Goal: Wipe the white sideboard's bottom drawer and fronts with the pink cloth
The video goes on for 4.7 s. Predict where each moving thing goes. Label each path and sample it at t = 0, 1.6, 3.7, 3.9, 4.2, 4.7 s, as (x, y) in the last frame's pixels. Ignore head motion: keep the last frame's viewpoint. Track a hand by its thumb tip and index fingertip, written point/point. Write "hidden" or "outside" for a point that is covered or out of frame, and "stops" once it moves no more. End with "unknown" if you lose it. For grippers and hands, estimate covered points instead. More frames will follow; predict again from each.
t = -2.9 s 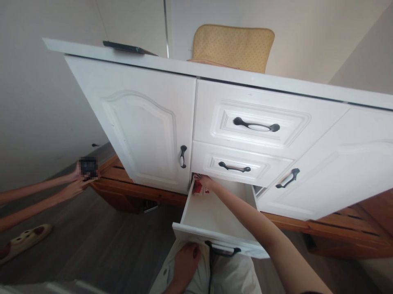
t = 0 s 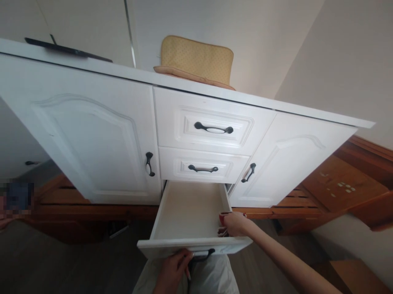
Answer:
pink patterned cloth: hidden (186, 184) hidden (200, 235) (200, 237) (197, 235)
white bottom drawer with black handle: (194, 232) (197, 195) stops
left hand: (191, 253)/(193, 261) (175, 232)/(170, 224) (176, 232)/(172, 221) (177, 231)/(173, 221) (179, 231)/(175, 221) (171, 234)/(175, 220)

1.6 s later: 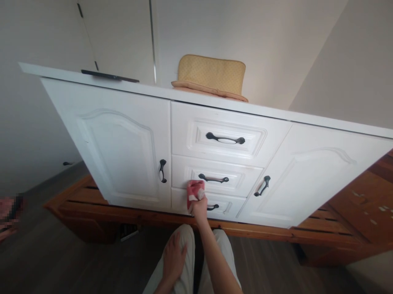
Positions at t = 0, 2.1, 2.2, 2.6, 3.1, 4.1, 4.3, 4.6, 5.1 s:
pink patterned cloth: (195, 193) hidden (208, 250) (208, 253) (205, 250) (198, 244) (199, 243) (205, 239) (200, 242)
left hand: (183, 243)/(178, 234) (183, 243)/(180, 231) (185, 243)/(181, 231) (186, 243)/(183, 231) (178, 245)/(183, 230) (181, 240)/(184, 228) stops

